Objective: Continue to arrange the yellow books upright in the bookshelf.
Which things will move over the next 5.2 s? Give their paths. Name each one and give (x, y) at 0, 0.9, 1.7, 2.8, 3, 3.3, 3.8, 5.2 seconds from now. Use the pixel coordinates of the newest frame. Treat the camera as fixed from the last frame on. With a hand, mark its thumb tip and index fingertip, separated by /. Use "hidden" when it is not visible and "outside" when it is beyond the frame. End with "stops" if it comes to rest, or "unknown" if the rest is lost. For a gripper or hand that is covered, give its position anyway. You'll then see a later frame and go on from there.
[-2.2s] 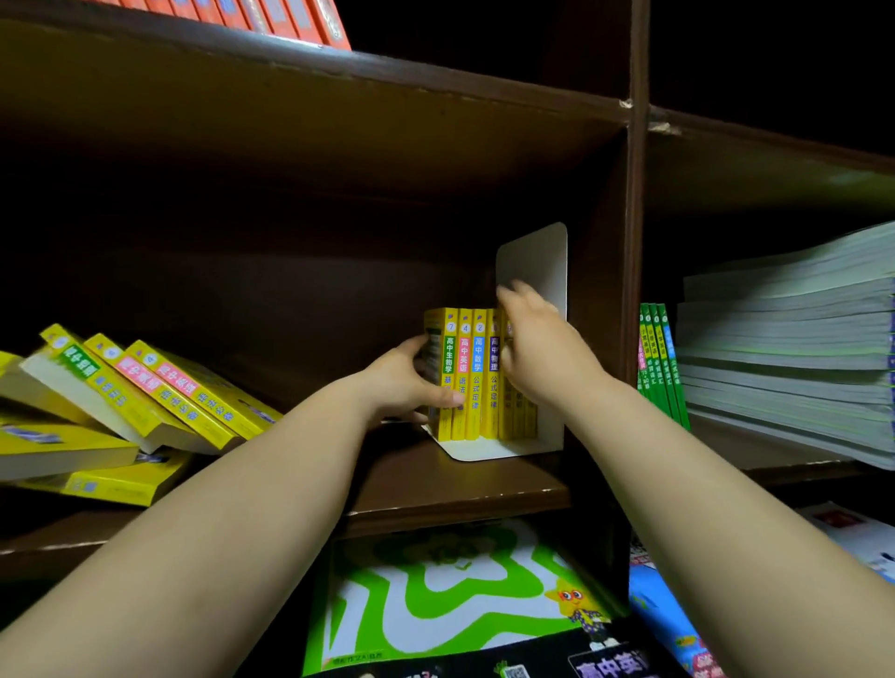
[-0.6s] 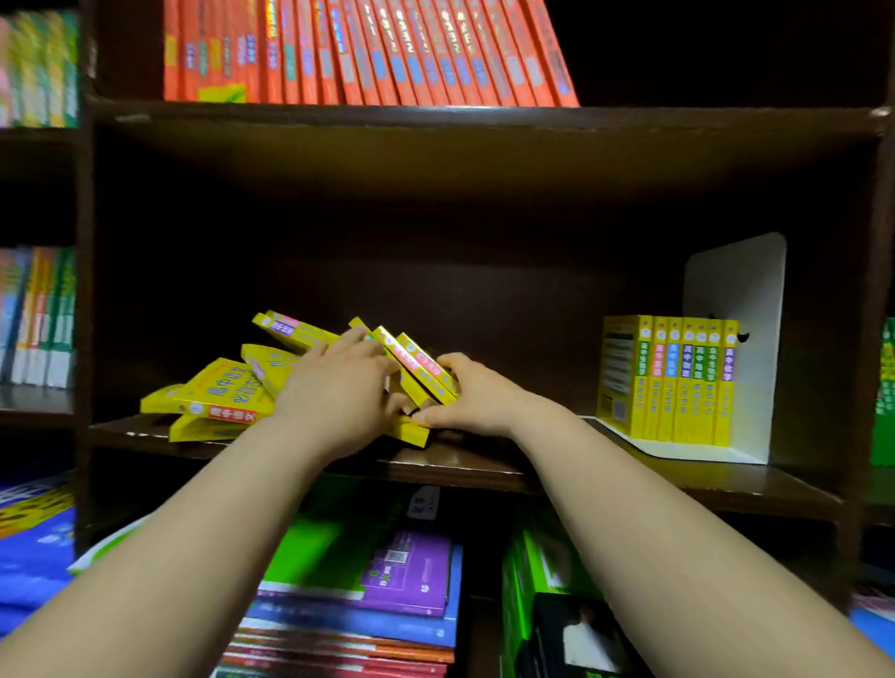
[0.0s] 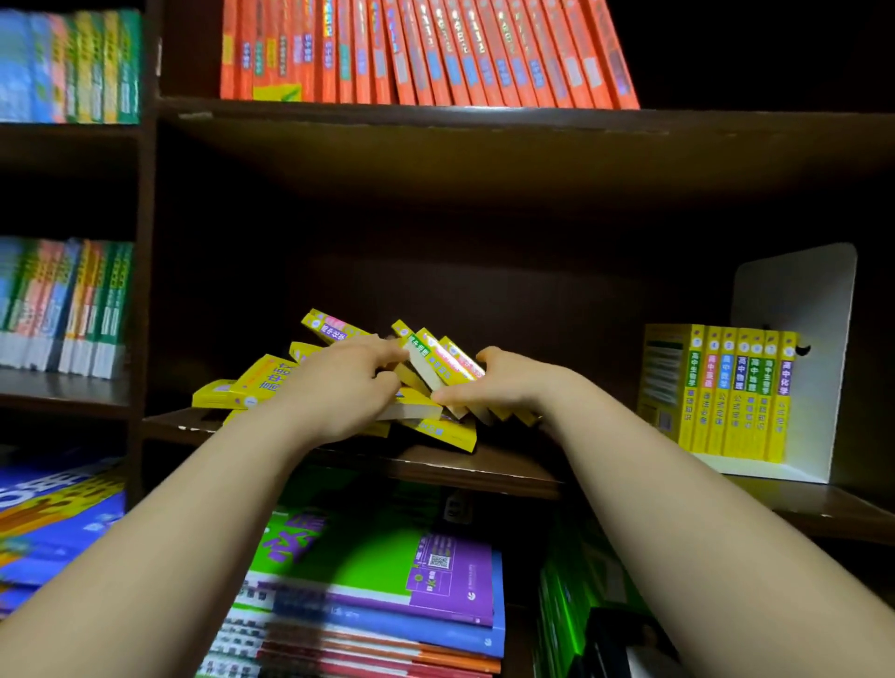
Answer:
bunch of yellow books with green and pink spine labels: (454, 375) (552, 333) (586, 384) (654, 380) (654, 383) (657, 381) (658, 380) (657, 370)
pair of yellow books with purple and pink spine labels: (340, 333) (340, 333) (340, 333) (340, 333) (340, 333) (340, 333) (340, 333) (396, 362)
left hand: (391, 364)/(412, 332) (511, 319)/(483, 261) (621, 410)/(555, 325) (674, 397)/(633, 339) (642, 412)/(623, 347) (657, 409)/(632, 341) (650, 418)/(621, 351) (434, 358)/(439, 336)
right hand: (430, 392)/(471, 362) (550, 372)/(576, 348) (576, 440)/(594, 358) (663, 398)/(696, 357) (661, 412)/(696, 362) (655, 412)/(698, 392) (668, 403)/(673, 400) (638, 408)/(618, 353)

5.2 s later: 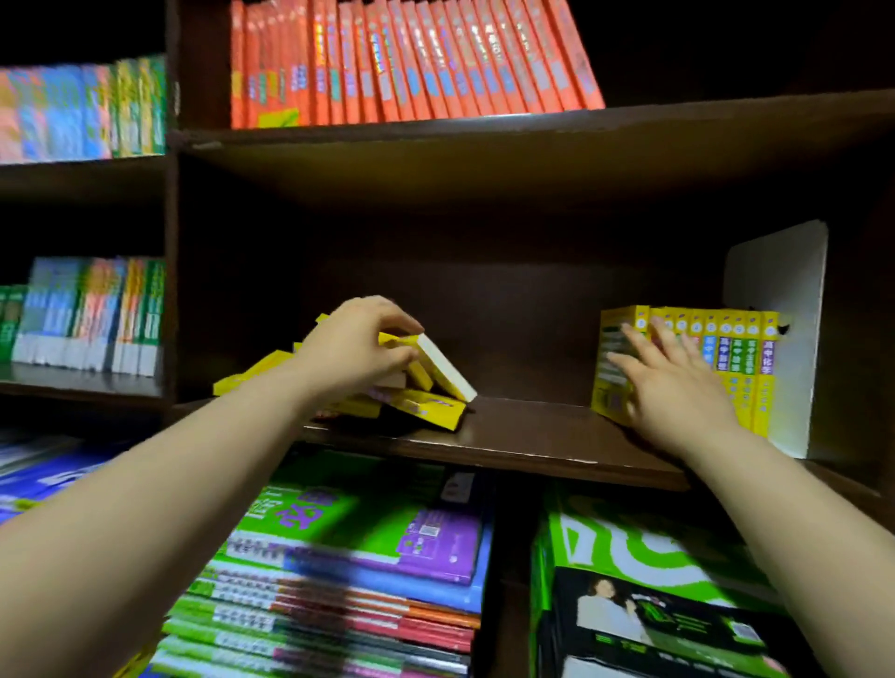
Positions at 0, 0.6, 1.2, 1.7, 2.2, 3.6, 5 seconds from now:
pair of yellow books with purple and pink spine labels: (399, 355) (407, 366) (413, 327) (438, 366) (453, 305) (598, 356) (595, 369)
small yellow book with an orange spine label: (447, 366) (447, 366) (447, 366) (447, 366) (447, 366) (447, 366) (531, 407)
left hand: (415, 346)/(421, 326) (439, 328)/(390, 332) (433, 364)/(429, 283) (457, 331)/(383, 280) (461, 334)/(436, 270) (620, 365)/(592, 331) (526, 403)/(479, 385)
right hand: (616, 390)/(599, 338) (605, 386)/(591, 337) (607, 392)/(594, 343) (605, 389)/(594, 340) (604, 389)/(595, 341) (641, 359)/(625, 311) (581, 361)/(589, 333)

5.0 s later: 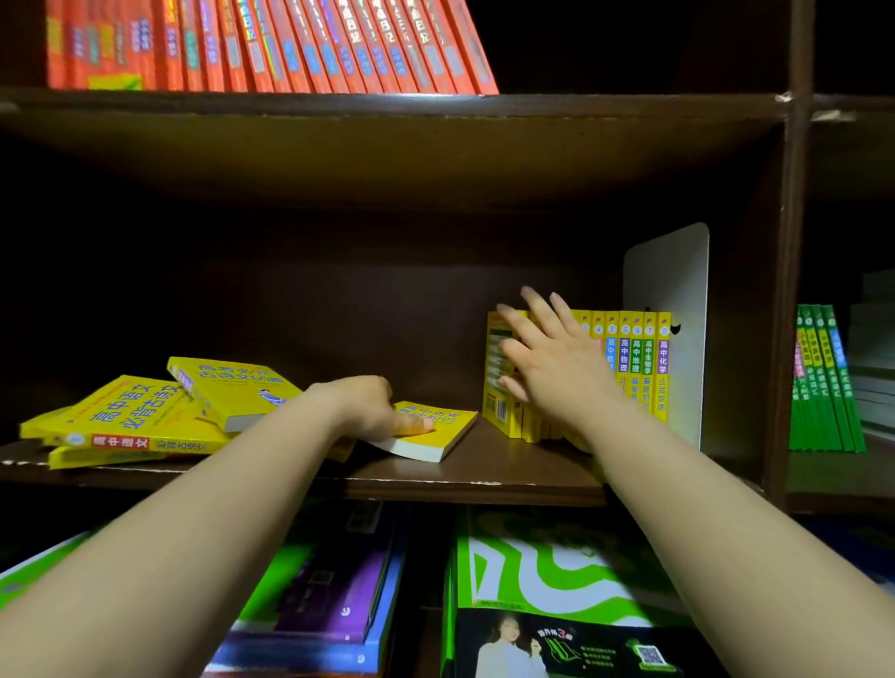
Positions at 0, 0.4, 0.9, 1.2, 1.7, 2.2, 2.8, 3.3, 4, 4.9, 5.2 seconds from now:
pair of yellow books with purple and pink spine labels: (505, 377) (505, 377) (505, 377) (505, 377) (505, 377) (521, 376) (519, 373) (525, 355) stops
small yellow book with an orange spine label: (427, 428) (437, 389) (482, 335) (491, 353) (488, 358) (493, 372) (495, 372) stops
pair of yellow books with lilac spine labels: (238, 393) (238, 393) (238, 393) (238, 393) (238, 393) (238, 393) (238, 393) (238, 393) (238, 393) (319, 401) (360, 433)
left hand: (433, 418)/(386, 399) (424, 385)/(382, 324) (458, 354)/(440, 331) (475, 379)/(454, 334) (491, 370)/(474, 318) (503, 405)/(490, 318) (504, 402)/(490, 321) (502, 411)/(491, 327) (404, 358)/(432, 334) (332, 403)/(266, 314) (359, 410)/(299, 376)
right hand: (490, 369)/(498, 337) (497, 374)/(495, 311) (501, 374)/(497, 300) (503, 373)/(498, 294) (503, 365)/(499, 292) (539, 384)/(532, 383) (526, 357)/(526, 338) (510, 399)/(523, 317) (510, 399)/(472, 350) (504, 411)/(472, 360) (499, 416)/(473, 353)

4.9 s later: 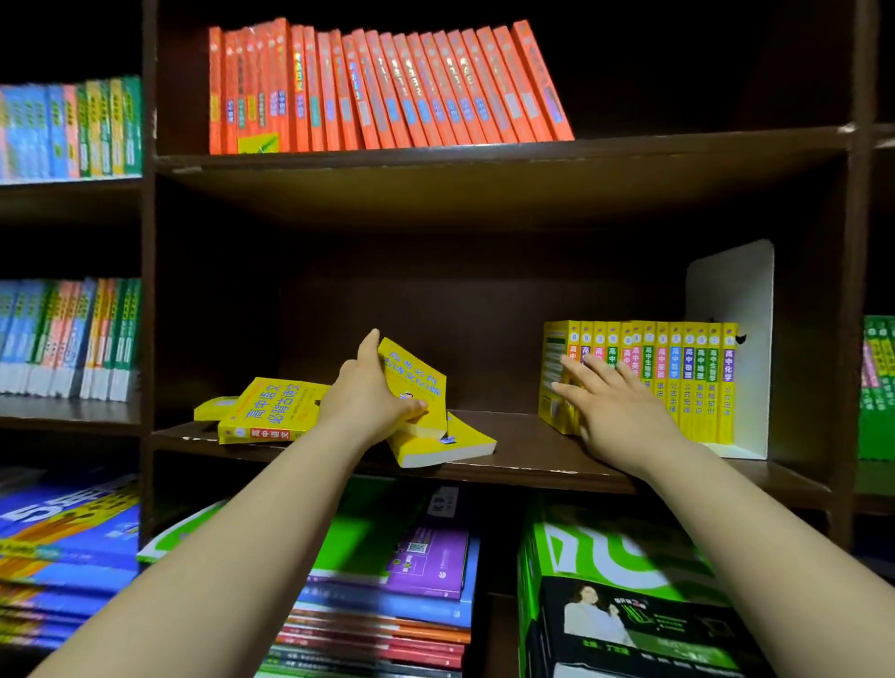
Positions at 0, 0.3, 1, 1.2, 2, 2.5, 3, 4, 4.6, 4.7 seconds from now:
pair of yellow books with lilac spine labels: (415, 398) (451, 426) (441, 431) (445, 430) (451, 422) (480, 341) (528, 348) (546, 376) stops
left hand: (425, 400)/(370, 325) (450, 407)/(396, 377) (416, 432)/(420, 455) (389, 397)/(415, 439) (422, 446)/(429, 448) (472, 364)/(449, 346) (513, 389)/(491, 370) (553, 408)/(528, 351) (554, 408)/(530, 338) (555, 408)/(535, 337)
right hand: (573, 412)/(542, 366) (569, 416)/(544, 360) (571, 415)/(544, 360) (572, 415)/(545, 362) (571, 416)/(544, 361) (572, 412)/(547, 354) (567, 409)/(542, 355) (547, 359)/(545, 301) (596, 355)/(625, 292) (594, 355)/(625, 292)

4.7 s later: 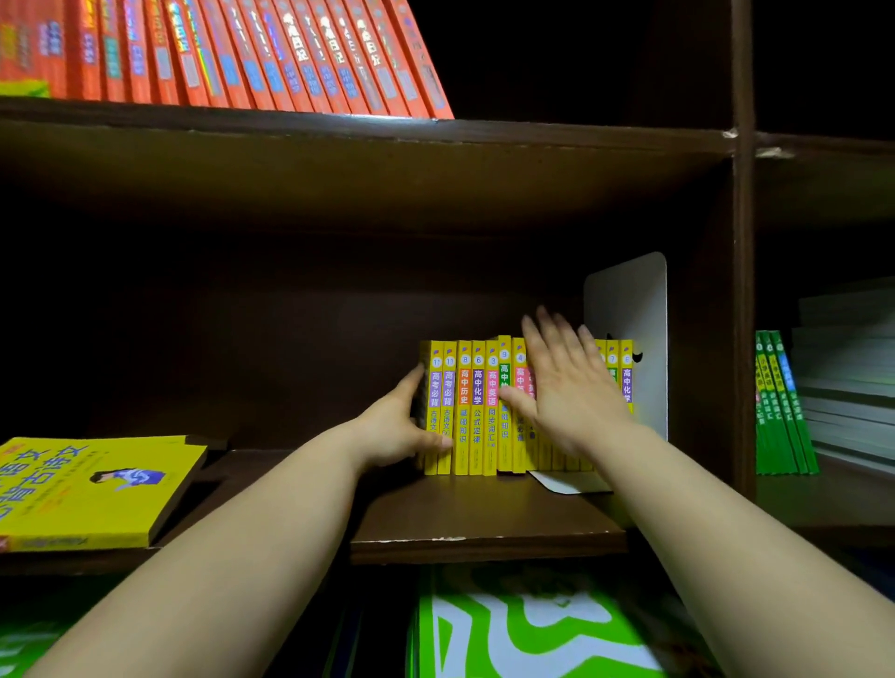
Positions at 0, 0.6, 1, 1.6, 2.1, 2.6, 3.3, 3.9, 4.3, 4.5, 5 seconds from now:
stack of yellow books with red spine labels: (87, 492) (87, 492) (87, 492) (87, 492) (87, 492) (87, 492) (87, 492) (87, 492) (87, 492) (87, 492) (59, 460)
left hand: (449, 443)/(428, 358) (451, 420)/(427, 353) (455, 418)/(436, 353) (473, 438)/(426, 359) (471, 439)/(424, 351) (466, 435)/(418, 340) (463, 441)/(421, 339) (420, 398)/(386, 342) (171, 437)/(183, 425) (16, 509)/outside outside
right hand: (491, 379)/(521, 306) (534, 453)/(528, 461) (515, 460)/(491, 441) (482, 402)/(476, 338) (490, 394)/(490, 322) (496, 397)/(504, 320) (499, 401)/(509, 318) (486, 394)/(483, 327) (376, 412)/(365, 344) (146, 500)/(157, 418) (101, 418)/(122, 393)

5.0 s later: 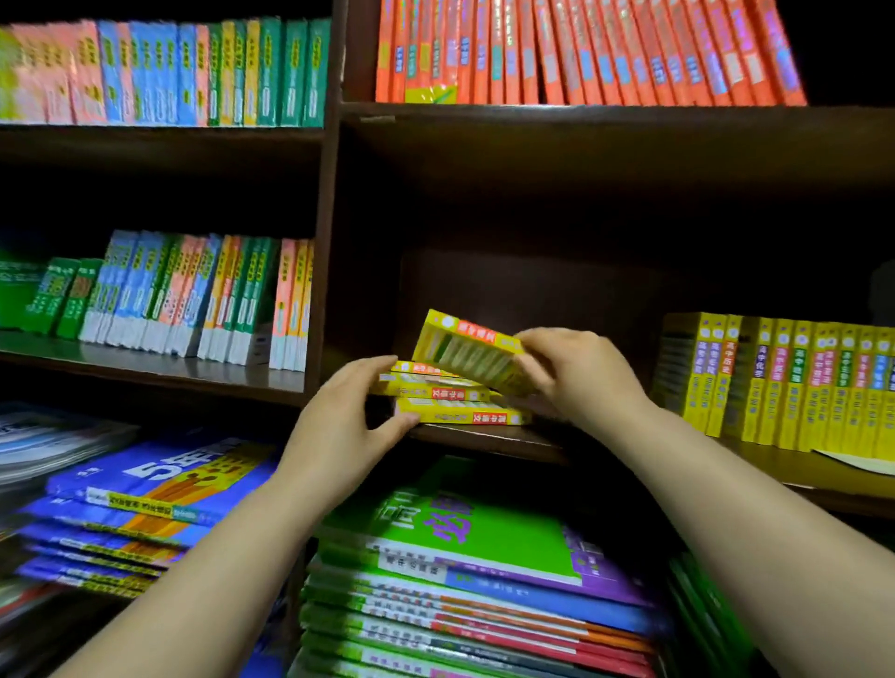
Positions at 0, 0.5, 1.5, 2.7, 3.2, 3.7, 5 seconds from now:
stack of yellow books with red spine labels: (461, 375) (443, 369) (417, 379) (417, 381) (466, 403) (509, 409) (492, 329)
left hand: (413, 407)/(395, 344) (421, 421)/(386, 352) (422, 424)/(391, 364) (391, 432)/(379, 435) (425, 402)/(458, 396) (489, 404)/(463, 391) (486, 334)/(438, 286)
right hand: (509, 348)/(503, 333) (481, 338)/(477, 314) (445, 372)/(445, 359) (435, 380)/(416, 338) (450, 358)/(447, 371) (434, 359)/(456, 400) (491, 328)/(477, 330)

